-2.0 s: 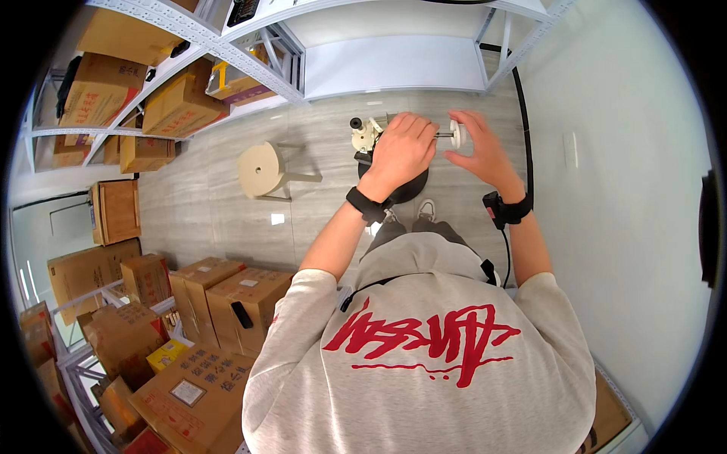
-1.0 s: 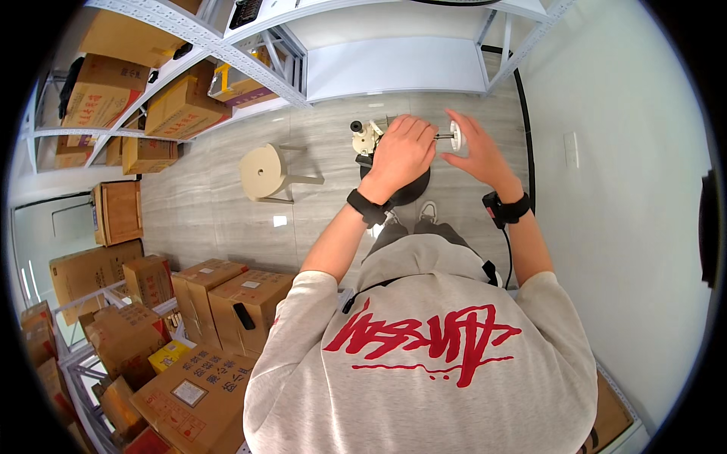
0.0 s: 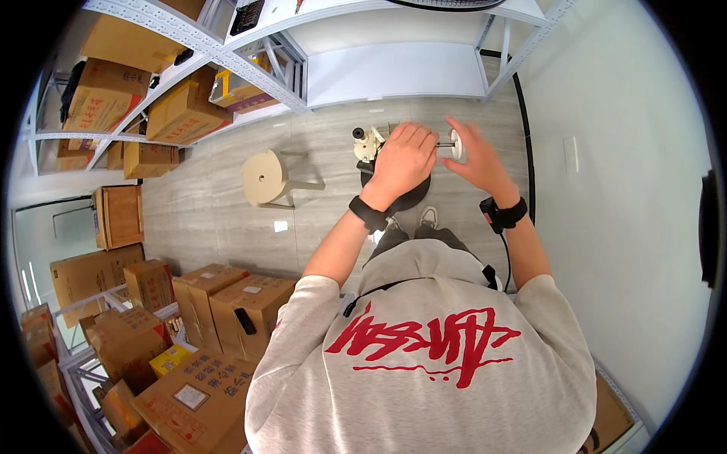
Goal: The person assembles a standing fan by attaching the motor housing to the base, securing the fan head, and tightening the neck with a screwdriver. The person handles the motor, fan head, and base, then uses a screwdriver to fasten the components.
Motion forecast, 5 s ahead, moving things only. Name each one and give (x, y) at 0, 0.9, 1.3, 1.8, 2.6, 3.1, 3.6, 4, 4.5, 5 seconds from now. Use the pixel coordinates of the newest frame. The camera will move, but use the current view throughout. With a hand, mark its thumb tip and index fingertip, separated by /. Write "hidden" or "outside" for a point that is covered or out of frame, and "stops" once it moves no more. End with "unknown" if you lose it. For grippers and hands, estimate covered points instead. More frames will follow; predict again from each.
left hand: (433, 150)/(436, 138) (431, 152)/(435, 139) (432, 151)/(435, 138) (432, 151)/(436, 124) (431, 151)/(437, 125) (435, 144)/(437, 128) (433, 145)/(437, 129) (434, 145)/(437, 129) (429, 140)/(436, 126) (381, 135)/(396, 125)
right hand: (446, 160)/(449, 118) (451, 154)/(455, 119) (453, 154)/(456, 121) (456, 149)/(456, 121) (466, 141)/(460, 128) (467, 141)/(460, 126) (466, 140)/(459, 127) (467, 140)/(461, 127) (461, 150)/(457, 124) (460, 149)/(457, 122)

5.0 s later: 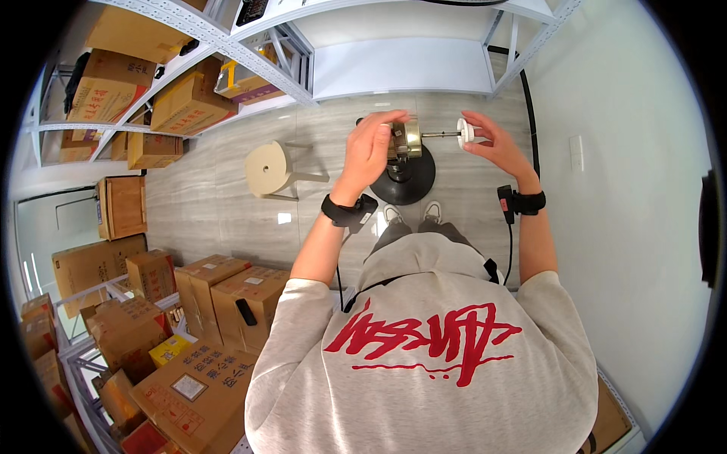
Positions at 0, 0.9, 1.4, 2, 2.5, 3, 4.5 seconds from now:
left hand: (387, 122)/(402, 113) (368, 120)/(367, 103) (361, 122)/(364, 107) stops
right hand: (466, 140)/(464, 114) (473, 133)/(466, 121) (471, 134)/(465, 119) (472, 134)/(466, 122) (474, 132)/(469, 124) stops

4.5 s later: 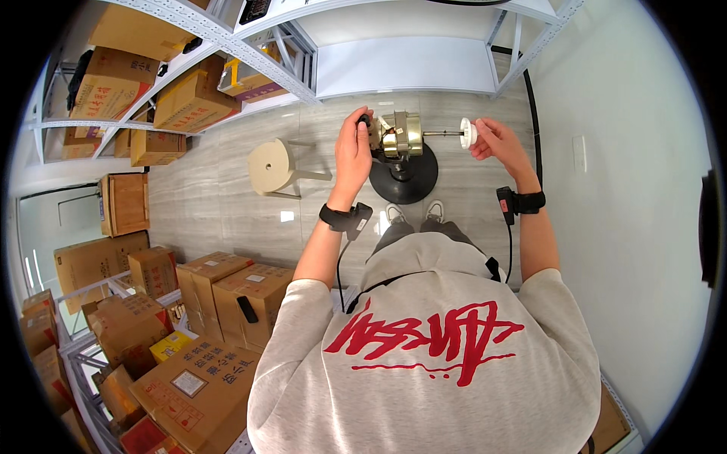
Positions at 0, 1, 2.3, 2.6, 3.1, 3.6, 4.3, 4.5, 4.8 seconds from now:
white plastic locking nut: (468, 133) (468, 134) (477, 129) (466, 109) (348, 110) (319, 32) outside stops
fan stand with motor: (399, 137) (398, 137) (398, 139) (398, 138) (398, 138) (398, 138) (411, 171) (409, 166) (410, 161)
left hand: (361, 122)/(365, 109) (360, 122)/(365, 109) (360, 124)/(362, 110) (373, 123)/(356, 94) (359, 144)/(366, 80) (335, 47)/(326, 13) outside stops
right hand: (474, 127)/(468, 124) (473, 135)/(468, 129) (482, 122)/(478, 134) (469, 123)/(470, 102) (361, 128)/(363, 95) (443, 136)/(450, 126) (455, 175)/(453, 169) (449, 174)/(448, 169) (434, 166)/(438, 168)

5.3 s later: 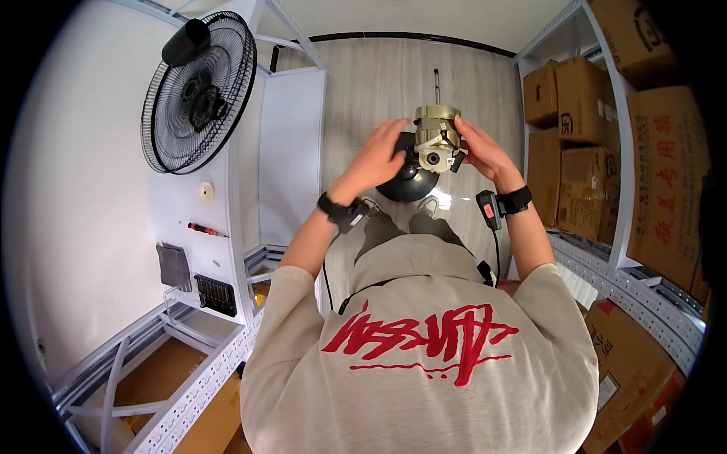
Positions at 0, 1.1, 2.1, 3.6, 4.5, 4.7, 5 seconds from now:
fan stand with motor: (435, 140) (426, 145) (411, 122) (395, 98) (436, 111) (427, 107) (417, 108)
left hand: (406, 152)/(400, 121) (419, 164)/(418, 144) (417, 151)/(416, 132) (404, 121)/(397, 105) (439, 131)/(437, 114) (436, 136)/(429, 114) (425, 142)/(421, 115)
right hand: (455, 116)/(441, 123) (427, 171)/(430, 163) (403, 156)/(418, 125) (398, 130)/(415, 117) (443, 136)/(440, 112) (431, 130)/(427, 107) (419, 128)/(417, 110)

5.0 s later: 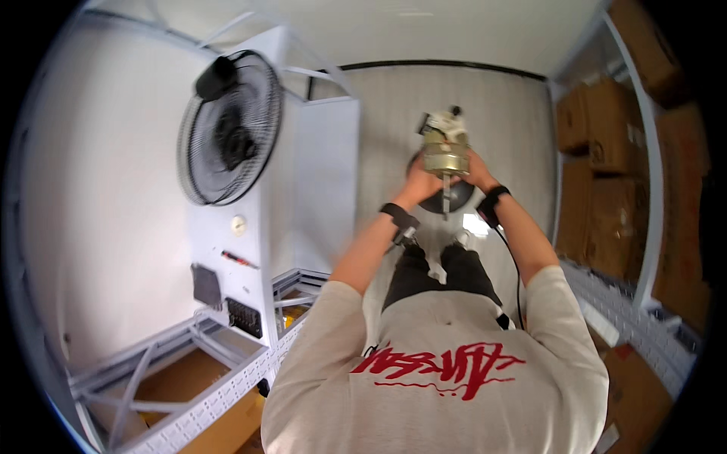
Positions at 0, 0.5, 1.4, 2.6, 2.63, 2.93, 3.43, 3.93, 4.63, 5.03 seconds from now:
black motor housing cover: (217, 77) (217, 77) (219, 72) (210, 51) (204, 51) (322, 11) (488, 32) (460, 67) (448, 84) (451, 102)
left hand: (452, 183)/(448, 155) (346, 136)/(346, 121) (233, 89)/(224, 82) (204, 69)/(193, 68) (202, 65)/(189, 64) (296, 52)/(279, 31) (434, 87)/(454, 70) (421, 91)/(424, 78) (420, 111)/(415, 98) (423, 131)/(418, 114)
right hand: (448, 167)/(447, 148) (507, 128)/(506, 106) (500, 151)/(502, 131) (511, 160)/(519, 142) (511, 157)/(518, 139) (487, 89)/(481, 78) (515, 57)/(508, 43) (470, 88)/(493, 72) (449, 106)/(475, 82) (451, 127)/(480, 95)

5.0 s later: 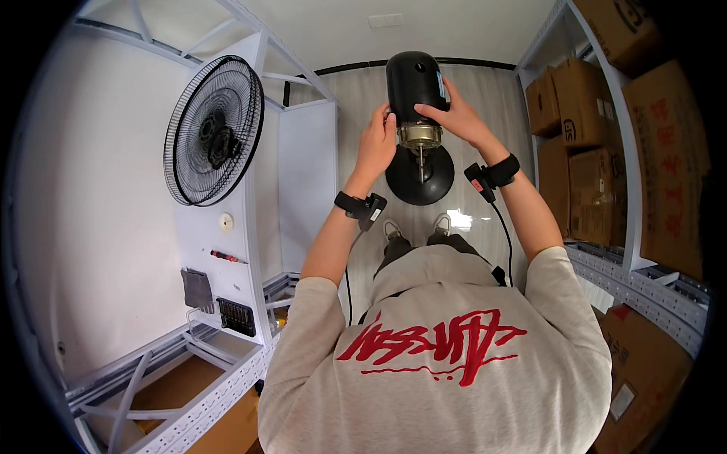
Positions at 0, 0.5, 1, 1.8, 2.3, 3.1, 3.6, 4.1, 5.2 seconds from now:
black motor housing cover: (416, 89) (415, 89) (412, 86) (404, 91) (412, 88) (419, 87) (418, 97) (417, 110) (412, 110)
left hand: (392, 116)/(386, 103) (391, 98)/(391, 91) (388, 85)/(396, 86) (381, 91)/(393, 95) (388, 89)/(398, 89) (398, 86)/(405, 93) (397, 102)/(401, 108) (398, 115)/(400, 127) (398, 112)/(391, 109)
right hand: (417, 109)/(441, 80) (414, 112)/(441, 81) (414, 99)/(437, 79) (409, 106)/(429, 90) (415, 106)/(430, 88) (422, 102)/(430, 94) (421, 117)/(426, 110) (421, 134)/(444, 111) (417, 112)/(437, 89)

